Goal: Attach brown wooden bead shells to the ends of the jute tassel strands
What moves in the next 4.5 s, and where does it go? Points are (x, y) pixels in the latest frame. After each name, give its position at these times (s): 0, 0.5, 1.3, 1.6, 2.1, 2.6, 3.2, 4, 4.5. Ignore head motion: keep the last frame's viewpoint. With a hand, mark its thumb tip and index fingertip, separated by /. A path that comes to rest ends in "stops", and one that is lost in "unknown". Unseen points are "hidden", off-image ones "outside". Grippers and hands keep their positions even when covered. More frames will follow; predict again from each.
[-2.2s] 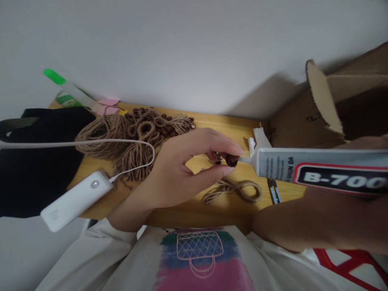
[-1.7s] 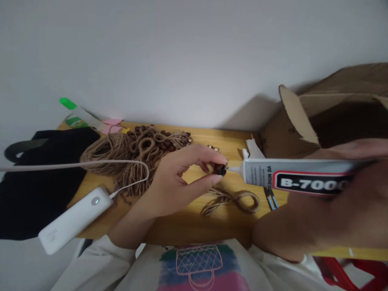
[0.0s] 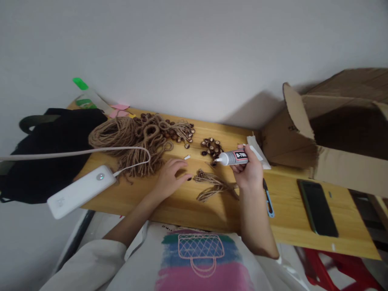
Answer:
B-7000 glue tube: (235, 158) (249, 153) (245, 158) (245, 160) (244, 159) (244, 157) (258, 156) (256, 155) (247, 153)
small white glue cap: (187, 157) (189, 155) (212, 162) (211, 163) (212, 162) (212, 162) (206, 157) (203, 157) (202, 154)
left hand: (190, 172)/(189, 166) (191, 157)/(192, 158) (218, 166)/(218, 162) (221, 166)/(221, 162) (218, 166)/(220, 162) (217, 164)/(223, 162) (210, 159)/(215, 157) (207, 159)/(209, 157) (205, 156)/(207, 154)
right hand: (245, 139)/(240, 148) (257, 135)/(249, 144) (251, 136)/(245, 144) (252, 136)/(246, 145) (251, 136)/(244, 144) (251, 136)/(245, 144) (274, 139)/(261, 143) (274, 139)/(261, 145) (260, 138)/(251, 143)

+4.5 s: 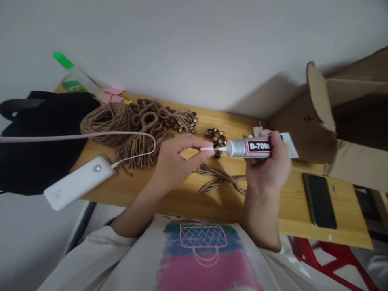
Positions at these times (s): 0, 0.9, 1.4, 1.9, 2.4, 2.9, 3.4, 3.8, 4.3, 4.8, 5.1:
B-7000 glue tube: (258, 147) (238, 130) (238, 132) (239, 133) (239, 133) (235, 130) (235, 125) (236, 121) (241, 125) (240, 125) (234, 120)
small white glue cap: (207, 149) (221, 118) (221, 119) (220, 119) (220, 120) (216, 122) (217, 118) (219, 115) stops
left hand: (210, 151)/(213, 149) (194, 145)/(196, 142) (193, 147)/(196, 143) (193, 147)/(196, 145) (194, 149)/(196, 148) (194, 150)/(197, 150) (194, 150)/(197, 151) (194, 151)/(198, 152) (196, 157)/(198, 159) (189, 171)/(190, 167) (186, 165)/(187, 168)
right hand: (276, 130)/(263, 136) (244, 128)/(242, 131) unknown

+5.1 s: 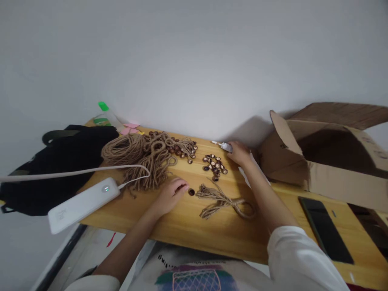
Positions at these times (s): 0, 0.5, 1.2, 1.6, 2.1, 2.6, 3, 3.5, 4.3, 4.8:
B-7000 glue tube: (228, 148) (230, 154) (233, 173) (234, 168) (236, 165) (241, 155) (235, 149) (227, 155) (230, 157) (230, 157)
small white glue cap: (214, 142) (226, 116) (226, 121) (234, 122) (237, 125) (243, 117) (225, 135) (213, 147) stops
brown wooden bead shell: (192, 192) (192, 192) (192, 192) (192, 192) (192, 192) (192, 192) (192, 192) (192, 192) (192, 192) (203, 188)
left hand: (187, 186)/(189, 189) (187, 183)/(186, 191) (188, 184)/(187, 192) (188, 184)/(187, 191) (188, 184)/(187, 192) (188, 184)/(187, 191) (188, 184)/(187, 191) (188, 185)/(188, 191) (192, 195)/(192, 191) (203, 193)/(205, 186)
right hand: (229, 153)/(227, 146) (225, 161)/(225, 147) (234, 176)/(225, 161) (225, 177)/(232, 155) (225, 180)/(239, 151) (230, 166)/(242, 145) (232, 152)/(233, 145) (227, 159)/(225, 152) (229, 177)/(227, 173) (221, 187)/(217, 187)

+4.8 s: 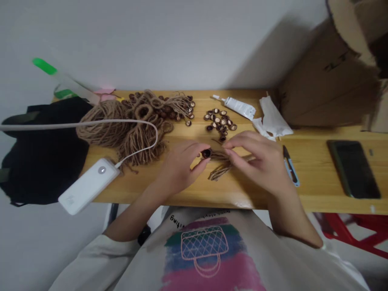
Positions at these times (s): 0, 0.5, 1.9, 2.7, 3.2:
brown wooden bead shell: (206, 154) (222, 165) (201, 135) stops
left hand: (207, 159)/(209, 151) (226, 170)/(226, 159) (204, 139)/(204, 134) stops
right hand: (229, 150)/(224, 150) (232, 168)/(227, 165) unknown

